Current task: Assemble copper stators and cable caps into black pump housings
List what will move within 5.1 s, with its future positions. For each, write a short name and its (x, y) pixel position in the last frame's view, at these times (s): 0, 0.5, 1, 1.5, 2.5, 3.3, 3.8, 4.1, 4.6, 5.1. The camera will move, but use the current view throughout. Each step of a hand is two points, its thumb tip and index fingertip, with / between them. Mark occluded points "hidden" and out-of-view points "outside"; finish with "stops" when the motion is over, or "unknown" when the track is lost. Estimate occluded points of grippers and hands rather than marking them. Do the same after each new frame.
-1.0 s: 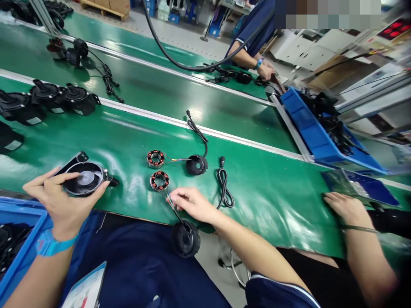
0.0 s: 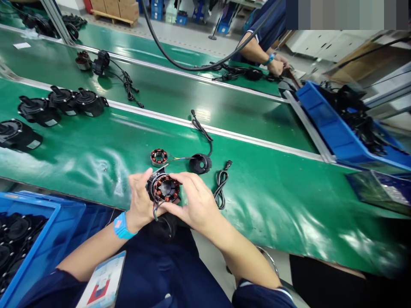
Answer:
black pump housing: (162, 188) (157, 192) (142, 181) (139, 186) (139, 176) (162, 201) (162, 202) (161, 204) (164, 207) (166, 202)
copper stator ring: (166, 189) (160, 193) (142, 182) (138, 187) (139, 177) (162, 201) hidden hidden hidden hidden
black cap with cable: (165, 227) (165, 231) (149, 220) (154, 262) (186, 199) (180, 179) (173, 189) (167, 197) (164, 206) (169, 202)
left hand: (176, 207)/(149, 170) (169, 216)/(151, 172) (158, 189)/(115, 160) (159, 197)/(101, 166) (153, 183)/(134, 175) (168, 214)/(159, 208) (153, 216)/(159, 203) (142, 196)/(149, 176) (167, 216)/(175, 185) (179, 233)/(186, 186)
right hand: (162, 205)/(170, 175) (160, 212)/(166, 184) (165, 228)/(161, 207) (192, 283)/(168, 269) (166, 229)/(185, 177) (172, 197)/(168, 161) (171, 217)/(166, 172) (171, 225)/(155, 182) (166, 225)/(164, 169) (169, 214)/(168, 172)

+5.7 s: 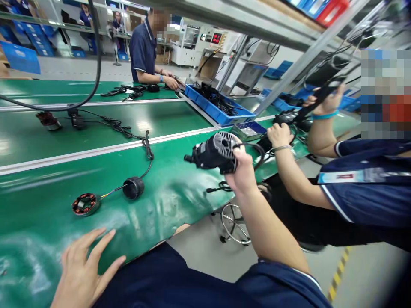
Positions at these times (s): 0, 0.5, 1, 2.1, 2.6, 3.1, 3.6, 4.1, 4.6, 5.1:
black pump housing: (211, 154) (212, 139) (212, 139) (213, 139) (213, 139) (213, 139) hidden hidden hidden hidden
black cap with cable: (225, 151) (217, 134) (216, 134) (218, 132) (218, 132) hidden hidden hidden hidden hidden
black pump housing: outside outside outside outside outside outside outside outside outside (92, 230)
copper stator ring: (85, 204) (85, 204) (85, 204) (85, 204) (85, 204) (85, 204) (85, 204) (85, 204) (86, 214) (70, 232)
black cap with cable: (133, 187) (133, 187) (133, 187) (133, 187) (133, 187) (133, 187) (133, 187) (112, 253) (116, 252) (85, 271)
copper stator ring: hidden hidden hidden hidden hidden (44, 176) (6, 215) stops
copper stator ring: (49, 121) (49, 121) (49, 121) (74, 108) (80, 113) (47, 185) (26, 224) stops
black cap with cable: (73, 111) (73, 111) (73, 111) hidden (105, 108) (59, 142) (43, 171) stops
black cap with cable: (78, 122) (78, 122) (78, 122) hidden (112, 117) (81, 156) (66, 181) stops
right hand: (232, 148)/(226, 138) (222, 130)/(220, 132) (222, 131)/(219, 133) (82, 126)/(84, 105) (84, 122)/(92, 117) (53, 205)/(56, 181) (81, 182)/(93, 186) (95, 224)/(96, 230) (91, 226)/(74, 208) (62, 263)/(63, 219)

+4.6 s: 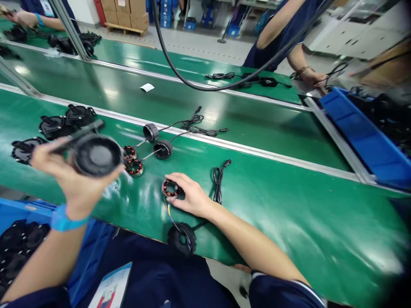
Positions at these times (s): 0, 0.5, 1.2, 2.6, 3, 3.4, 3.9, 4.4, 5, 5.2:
black pump housing: (96, 156) (165, 199) (166, 202) (168, 193) (160, 185) (173, 201) (176, 213) (173, 212) (171, 214) (168, 216)
copper stator ring: (170, 188) (176, 208) (170, 208) (170, 197) (163, 195) (178, 206) (180, 217) (177, 217) hidden hidden
black cap with cable: (182, 239) (175, 249) (176, 247) (188, 232) (165, 227) (237, 207) (211, 189) (193, 195) (183, 202) (182, 203)
left hand: (128, 171)/(58, 142) (179, 222)/(154, 190) (180, 227)/(154, 193) (183, 206)/(155, 174) (180, 196)/(129, 191) (189, 217)/(178, 215) (177, 222)/(175, 217) (183, 237)/(174, 227) (171, 232)/(169, 222) (161, 223)/(166, 220)
right hand: (169, 199)/(165, 178) (165, 230)/(174, 194) (169, 225)/(174, 196) (201, 254)/(200, 234) (190, 286)/(165, 216) (215, 237)/(248, 184) (197, 207)/(208, 167) (188, 217)/(188, 178) (185, 223)/(180, 187) (182, 222)/(181, 189)

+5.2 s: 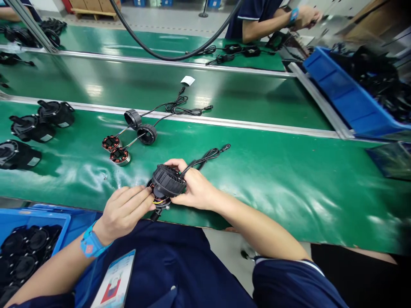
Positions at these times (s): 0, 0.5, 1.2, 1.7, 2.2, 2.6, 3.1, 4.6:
black pump housing: (161, 197) (159, 198) (164, 195) (156, 196) (198, 183) (323, 161) (340, 148) (351, 155)
black cap with cable: (169, 181) (163, 188) (159, 192) (153, 191) (192, 175) (322, 152) (346, 143) (373, 151)
left hand: (150, 201)/(154, 197) (146, 207)/(148, 204) (168, 202)/(172, 171) (163, 208)/(151, 183) (201, 192)/(198, 164) (202, 205)/(214, 188) (201, 207)/(210, 191) (199, 215)/(209, 193)
right hand: (170, 197)/(165, 167) (167, 215)/(153, 176) (165, 221)/(162, 160) (191, 172)/(191, 170) (212, 182)/(213, 175) (347, 157)/(337, 157) (381, 149)/(382, 154) (272, 139)/(292, 121)

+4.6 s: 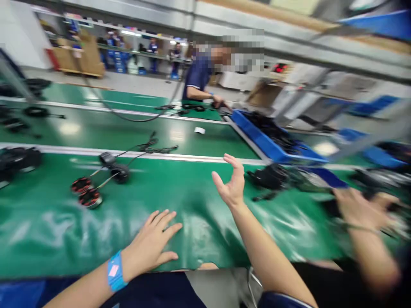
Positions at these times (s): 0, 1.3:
copper stator ring: (82, 186) (135, 203)
copper stator ring: (90, 198) (134, 230)
black cap with cable: (107, 159) (174, 191)
black cap with cable: (119, 173) (181, 215)
left hand: (172, 255)/(179, 226) (133, 238)/(130, 237)
right hand: (212, 172)/(221, 159) (199, 191)/(208, 197)

